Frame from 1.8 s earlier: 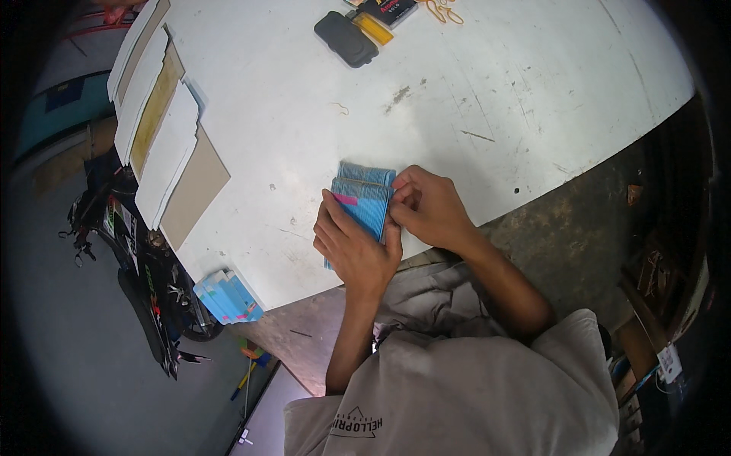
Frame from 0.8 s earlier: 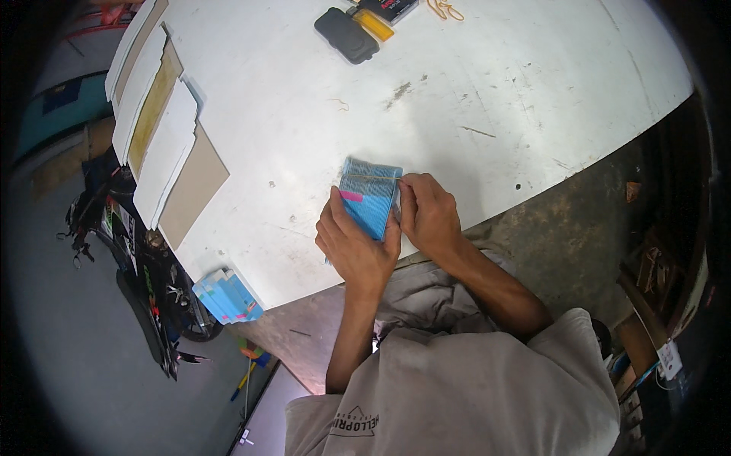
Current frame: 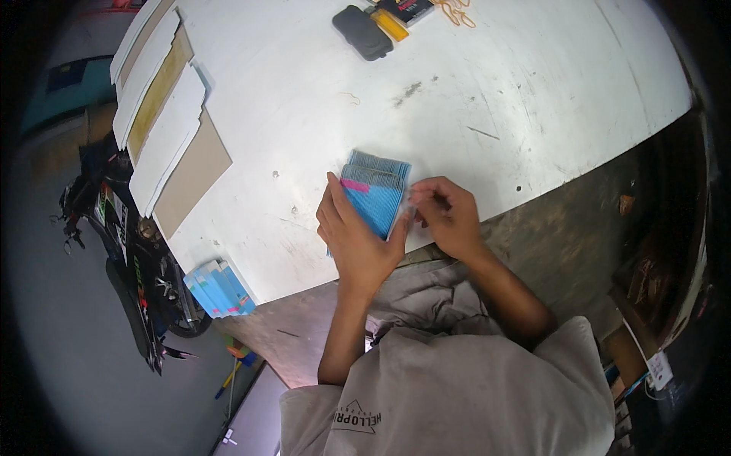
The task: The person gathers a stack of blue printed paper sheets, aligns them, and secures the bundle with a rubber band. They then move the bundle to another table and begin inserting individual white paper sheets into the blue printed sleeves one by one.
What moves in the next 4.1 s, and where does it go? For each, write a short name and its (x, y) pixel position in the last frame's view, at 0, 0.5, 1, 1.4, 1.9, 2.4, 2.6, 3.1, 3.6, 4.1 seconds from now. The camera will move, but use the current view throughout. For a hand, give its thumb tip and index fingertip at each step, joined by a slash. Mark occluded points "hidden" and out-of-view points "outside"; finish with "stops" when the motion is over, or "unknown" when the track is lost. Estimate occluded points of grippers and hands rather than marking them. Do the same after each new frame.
banded bundle of blue printed sleeves: (371, 201) (354, 214) (343, 210) (356, 200) (285, 254) (242, 266) (238, 270) (243, 279) stops
brown cardboard sheet: (190, 174) (190, 174) (190, 174) (190, 174) (190, 174) (190, 174) (190, 174) (221, 185) (264, 192) (280, 195)
fanned stack of white paper sheets: (167, 139) (167, 139) (167, 139) (167, 139) (167, 139) (167, 139) (167, 139) (182, 157) (240, 151) (261, 162)
left hand: (398, 212)/(330, 177) (330, 255)/(303, 222) (304, 252)/(286, 196) (303, 261)/(280, 225) (321, 255)/(267, 251) (269, 259)/(233, 273) (278, 259)/(235, 272) (384, 396)/(404, 389) (286, 249)/(282, 235) (284, 227)/(278, 227)
right hand: (417, 194)/(414, 194) (384, 207)/(372, 145) (396, 194)/(397, 127) (405, 212)/(366, 149) (361, 306)/(332, 265) (349, 237)/(332, 212) (273, 195)/(255, 161) (294, 197)/(280, 152) (275, 100)/(284, 67) (359, 95)/(354, 92)

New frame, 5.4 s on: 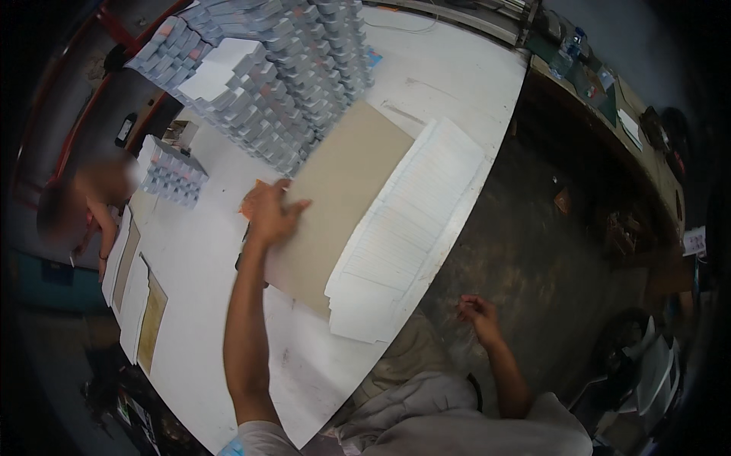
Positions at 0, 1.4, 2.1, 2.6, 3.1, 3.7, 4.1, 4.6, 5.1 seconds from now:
brown cardboard sheet: (331, 205) (243, 218) (172, 7) hidden hidden hidden hidden hidden hidden
row of blue sleeve bundles: hidden hidden hidden (360, 416) (391, 384) (400, 392) (397, 394) (402, 388) (392, 398)
left hand: (308, 202)/(290, 184) (180, 241)/(168, 206) (224, 325)/(222, 319) (282, 426)/(282, 420) (368, 407)/(367, 402) (377, 407)/(369, 403) (386, 409)/(371, 407) (401, 408)/(374, 404) (373, 419)/(356, 415)
right hand: (460, 305)/(459, 298) (474, 310)/(448, 249) outside (470, 363)/(477, 354) (415, 375)/(422, 358) (420, 382)/(428, 364) (420, 381)/(430, 358) (418, 374)/(436, 349) (417, 382)/(435, 362)

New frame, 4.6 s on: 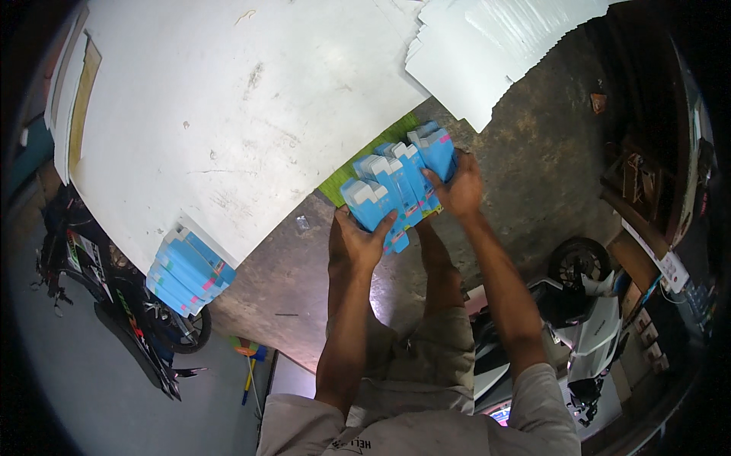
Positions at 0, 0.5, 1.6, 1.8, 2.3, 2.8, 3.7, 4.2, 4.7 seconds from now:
row of blue sleeve bundles: (400, 185) (381, 196) (385, 191) (382, 193) (378, 191) (377, 192) (381, 200) (382, 193) (380, 189)
left hand: (393, 213)/(357, 200) (350, 222)/(325, 213) (339, 212)/(317, 208) (343, 213)/(319, 206) (343, 212)/(319, 206) (343, 211)/(320, 204) (342, 210)/(317, 202) (351, 214)/(319, 203) (354, 209)/(319, 203)
right hand: (424, 172)/(454, 149) (420, 183)/(451, 164) (368, 211)/(386, 184) (383, 209)/(395, 187) (396, 199)/(411, 175) (381, 202)/(402, 167) (414, 199)/(405, 172) (429, 179)/(454, 156) (423, 187)/(449, 151)

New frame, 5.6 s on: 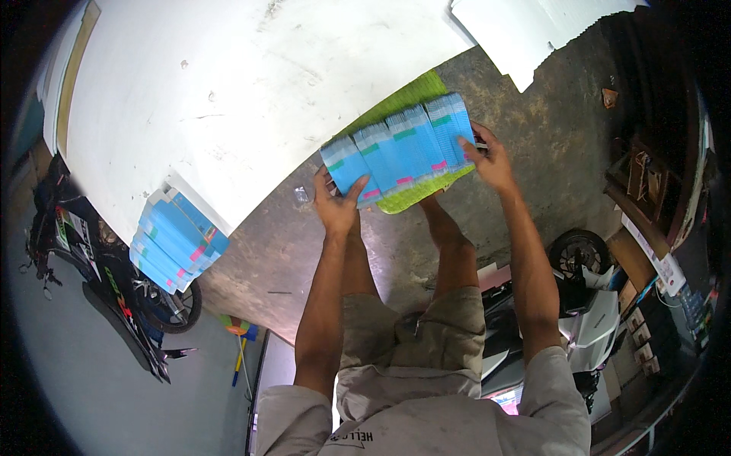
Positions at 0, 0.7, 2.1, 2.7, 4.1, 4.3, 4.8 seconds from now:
row of blue sleeve bundles: (399, 150) (418, 172) hidden hidden hidden hidden hidden
left hand: (367, 176)/(331, 163) (388, 197)/(364, 176) unknown
right hand: (462, 135)/(466, 123) (467, 177)/(471, 159) unknown

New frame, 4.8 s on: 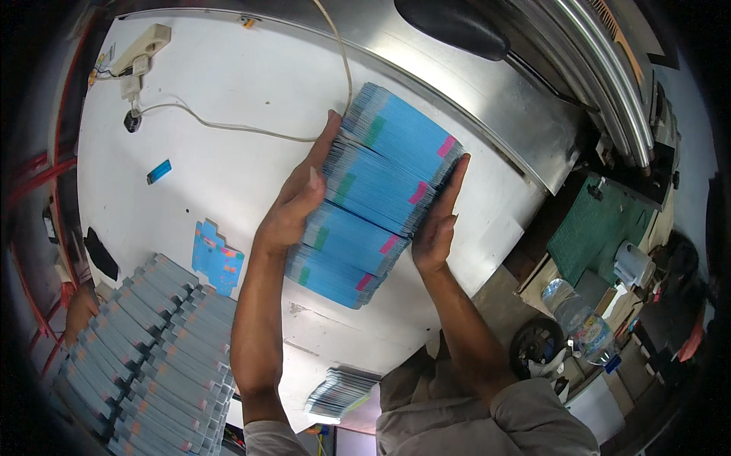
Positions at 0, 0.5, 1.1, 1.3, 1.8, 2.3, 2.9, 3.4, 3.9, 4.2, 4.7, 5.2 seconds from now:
row of blue sleeve bundles: (371, 196) (366, 197) (369, 197) (369, 199) (371, 197) (366, 198) (362, 201) (373, 190) (382, 194) (388, 197) (370, 197) (350, 169)
left hand: (324, 179)/(334, 121) (296, 175)/(332, 123) (299, 242)/(311, 167) (292, 246)/(308, 170) (289, 284)/(296, 206) (351, 294)/(305, 290) (357, 274)/(323, 272) (362, 268)/(324, 268) (374, 268)/(332, 269) (379, 272)/(334, 274) (371, 274)/(333, 276) (336, 248)/(304, 254)
right hand: (451, 220)/(468, 158) (451, 226)/(468, 160) (418, 285)/(448, 207) (419, 285)/(451, 209) (391, 311)/(422, 249) (390, 177)/(404, 125) (385, 181)/(382, 139) (260, 11)/outside outside outside (386, 213)/(408, 158) (350, 196)/(367, 142)

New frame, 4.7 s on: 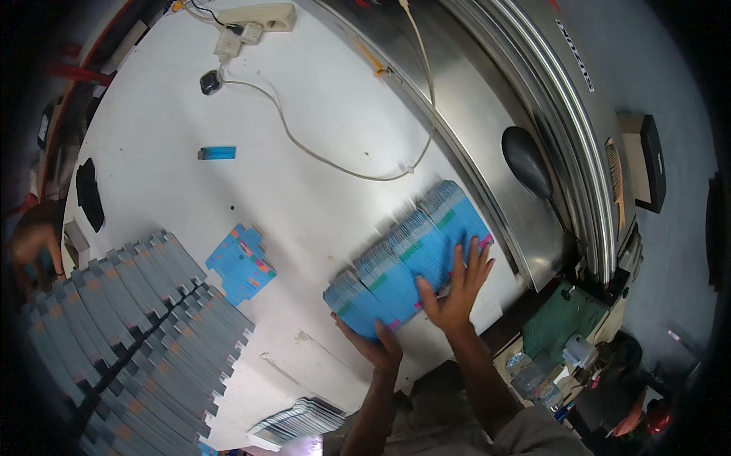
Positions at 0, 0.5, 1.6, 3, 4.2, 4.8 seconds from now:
row of blue sleeve bundles: (405, 260) (407, 238) (405, 243) (395, 247) (411, 237) (412, 251)
left hand: (377, 322)/(338, 315) (361, 293)/(323, 288) (372, 295)/(330, 283) (370, 289)/(326, 280) (373, 286)/(326, 277) (356, 292)/(306, 282)
right hand: (420, 277)/(455, 243) (395, 255)/(426, 218) (401, 254)/(427, 208) (529, 292)/(509, 170) (412, 231)/(449, 226) (421, 306)/(445, 289)

